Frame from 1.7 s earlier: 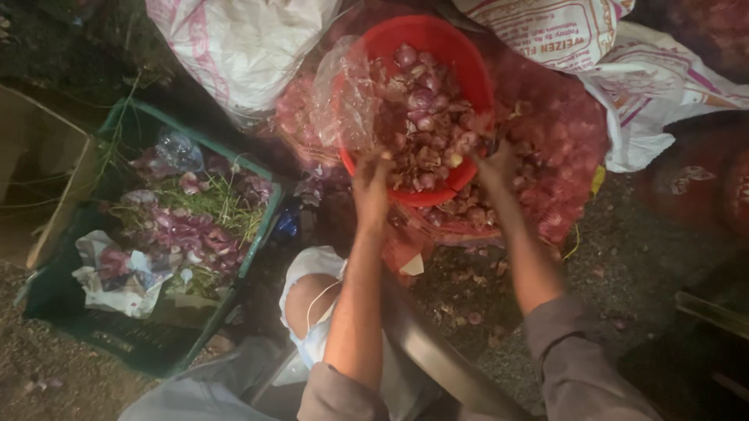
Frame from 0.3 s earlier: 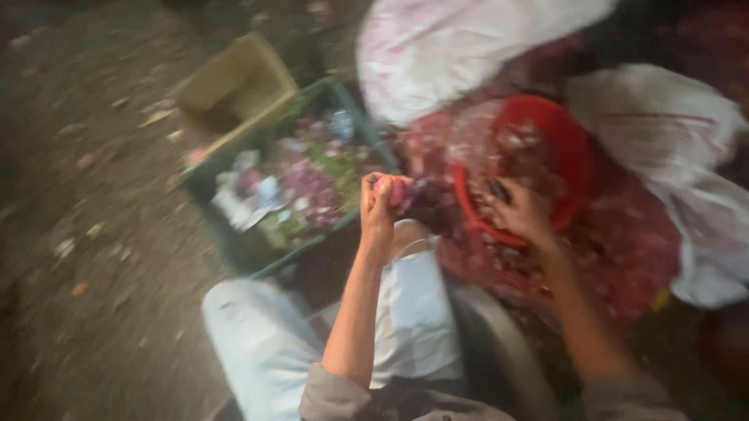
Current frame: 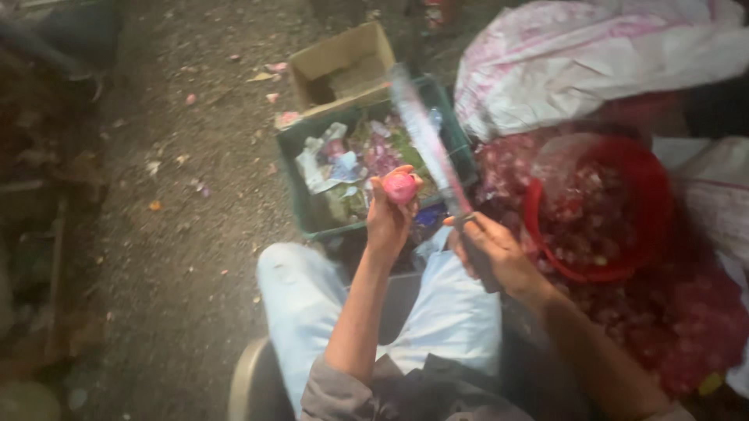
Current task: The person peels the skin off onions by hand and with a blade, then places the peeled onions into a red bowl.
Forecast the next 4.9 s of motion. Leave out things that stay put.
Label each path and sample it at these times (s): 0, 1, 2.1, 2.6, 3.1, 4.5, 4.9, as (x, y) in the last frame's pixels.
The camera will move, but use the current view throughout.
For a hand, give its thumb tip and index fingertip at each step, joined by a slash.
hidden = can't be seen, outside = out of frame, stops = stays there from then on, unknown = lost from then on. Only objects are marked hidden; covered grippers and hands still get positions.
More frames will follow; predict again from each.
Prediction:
long knife with red-marked blade: (441, 173) (337, 179) (385, 110) (360, 184) (350, 198) (376, 128) (396, 125)
small red onion: (399, 186) (353, 201) (352, 196) (339, 201) (341, 209) (367, 196) (369, 199)
left hand: (369, 181)/(405, 173) (331, 190)/(365, 190) (340, 191)/(356, 184) (320, 190)/(342, 188) (324, 191)/(345, 191) (358, 196)/(363, 180) (367, 205)/(356, 178)
right hand: (474, 225)/(454, 223) (359, 222)/(354, 228) (381, 202)/(384, 197) (381, 228)/(369, 231) (365, 237)/(356, 248) (370, 205)/(376, 190) (380, 195)/(386, 179)

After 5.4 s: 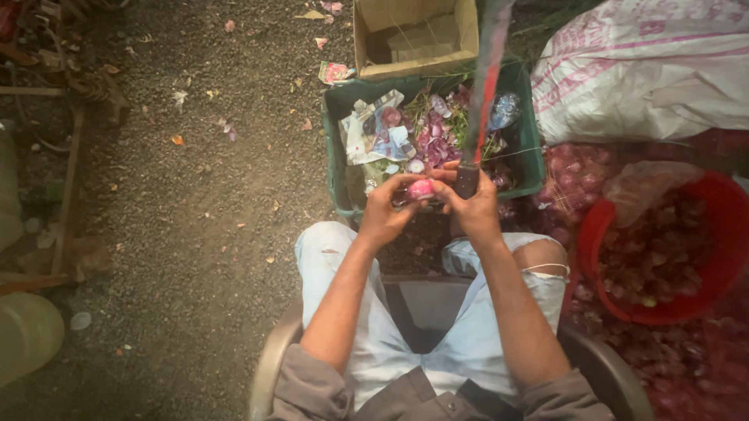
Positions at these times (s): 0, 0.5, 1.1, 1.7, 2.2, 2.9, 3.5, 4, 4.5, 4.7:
long knife with red-marked blade: (482, 103) (482, 103) (461, 97) (446, 111) (413, 117) (450, 106) (438, 104) (424, 106) (424, 108) (404, 116)
small red onion: (421, 189) (424, 188) (410, 182) (414, 183) (401, 177) (404, 184) (406, 189) (405, 184) (405, 186) (396, 188)
left hand: (424, 204)/(419, 179) (424, 198)/(418, 172) (416, 192)/(408, 171) (412, 198)/(409, 170) (408, 193)/(397, 168) (415, 201)/(398, 174) (419, 205)/(413, 173) (406, 191)/(410, 170) stops
right hand: (436, 185)/(446, 166) (442, 178)/(446, 169) (436, 185)/(448, 166) (427, 190)/(424, 174) (422, 192)/(420, 181) (421, 189)/(420, 181) (427, 188)/(429, 190) (418, 193)/(419, 179) (418, 193)/(422, 188) (408, 202)/(416, 189)

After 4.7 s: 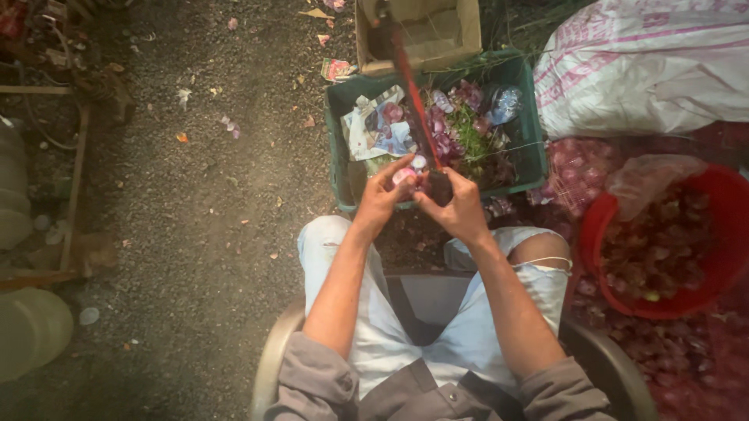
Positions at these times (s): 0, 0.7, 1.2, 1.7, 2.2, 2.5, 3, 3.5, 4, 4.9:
long knife with red-marked blade: (413, 105) (459, 96) (487, 88) (565, 99) (421, 103) (420, 103) (523, 93) (427, 99) (470, 90) outside
small red onion: (405, 179) (412, 184) (412, 197) (411, 188) (407, 181) (410, 182) (409, 174) (409, 172) (404, 170) hidden
left hand: (413, 181)/(415, 159) (418, 192)/(416, 167) (423, 209)/(423, 173) (417, 195)/(417, 169) (413, 187)/(411, 167) (420, 191)/(420, 171) (407, 182)/(411, 159) (412, 182)/(413, 157) (412, 183)/(406, 155) (411, 179)/(414, 174)
right hand: (417, 193)/(425, 180) (435, 181)/(438, 179) (450, 169)/(455, 165) (486, 157)/(493, 151) (417, 188)/(422, 174) (424, 186)/(429, 176) (462, 162)/(468, 155) (423, 180)/(427, 171) (441, 171)/(445, 172) outside

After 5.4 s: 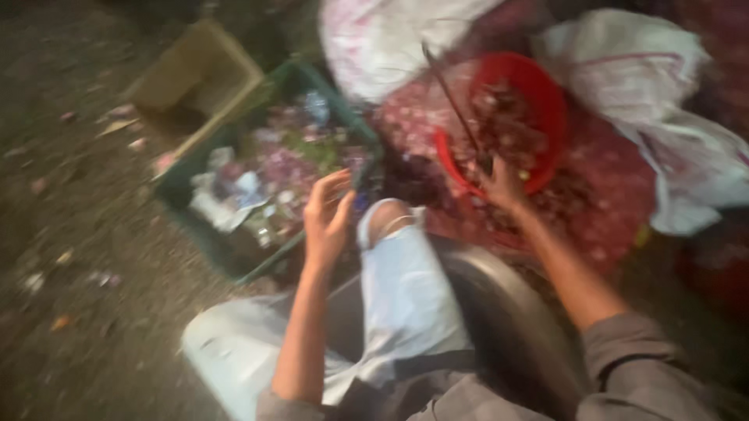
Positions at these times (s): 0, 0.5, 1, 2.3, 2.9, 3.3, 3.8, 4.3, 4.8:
long knife with red-marked blade: (459, 117) (501, 162) (529, 116) (262, 251) (244, 237) (250, 161) (228, 184) (245, 251) (233, 247)
red onion with loose skin: hidden hidden (474, 152) (256, 256) (284, 252) (266, 245) (230, 244) (232, 254) (249, 253)
left hand: (350, 195)/(343, 175) (462, 168)/(457, 164) (470, 156)/(462, 144) (231, 250)/(257, 245) (266, 256)/(291, 226) (259, 248)/(259, 227) (202, 252)/(225, 231) (192, 253)/(223, 244) (228, 240)/(236, 238)
right hand: (471, 166)/(481, 161) (484, 171)/(496, 162) (487, 151)/(486, 154) (300, 290)/(301, 306) (292, 274)/(289, 287) (278, 250)/(284, 240) (270, 249)/(272, 228) (282, 282)/(279, 290) (270, 285)/(274, 298)

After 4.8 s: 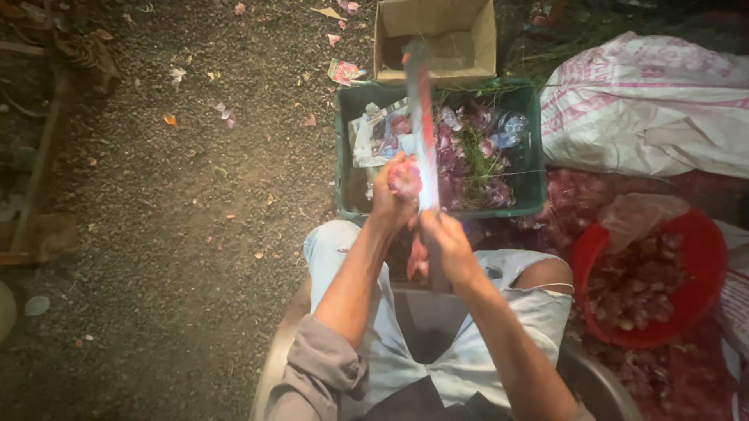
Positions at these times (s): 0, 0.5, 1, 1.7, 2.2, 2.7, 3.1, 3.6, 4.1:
long knife with red-marked blade: (427, 167) (414, 185) (492, 100) (530, 100) (425, 129) (521, 103) (485, 100) (499, 97) (530, 100)
red onion with loose skin: (404, 179) (424, 174) (429, 169) (441, 164) (436, 165) (446, 178) (443, 181) (427, 176) (440, 191)
left hand: (398, 155)/(409, 160) (413, 161)/(427, 158) (406, 153)/(434, 152) (431, 168)/(438, 153) (427, 173)/(431, 150) (449, 196)/(449, 159) (445, 199)/(449, 166) (442, 187)/(433, 160) (445, 195)/(452, 181)
right hand: (428, 221)/(414, 232) (414, 233)/(400, 244) (464, 185)/(467, 179) (469, 171)/(477, 164) (448, 192)/(453, 177) (463, 185)/(465, 168) (458, 189)/(460, 173) (463, 177)/(461, 173) (480, 170)/(477, 166)

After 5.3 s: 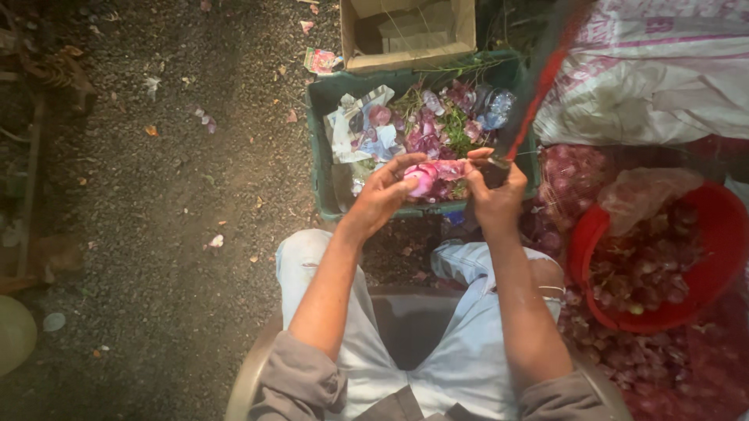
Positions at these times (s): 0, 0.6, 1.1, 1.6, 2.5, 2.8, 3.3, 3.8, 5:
long knife with red-marked blade: (536, 88) (457, 96) (434, 99) (465, 93) (459, 95) (480, 93) (449, 112) (459, 101) outside
red onion with loose skin: (418, 180) (416, 176) (413, 177) (422, 179) (420, 178) (407, 166) (414, 174) (406, 166) hidden
left hand: (414, 182)/(424, 160) (418, 187)/(423, 154) (421, 190)/(420, 156) (421, 196)/(426, 163) (424, 190)/(425, 162) (403, 170)/(410, 146) (414, 184)/(418, 161) (401, 174)/(405, 152) (414, 165)/(425, 161)
right hand: (468, 164)/(473, 154) (431, 181)/(439, 167) (433, 180)/(438, 174) (441, 178)/(444, 168) (440, 174)/(438, 173) (443, 169)/(450, 155) (426, 180)/(425, 177) (428, 181)/(429, 167) outside

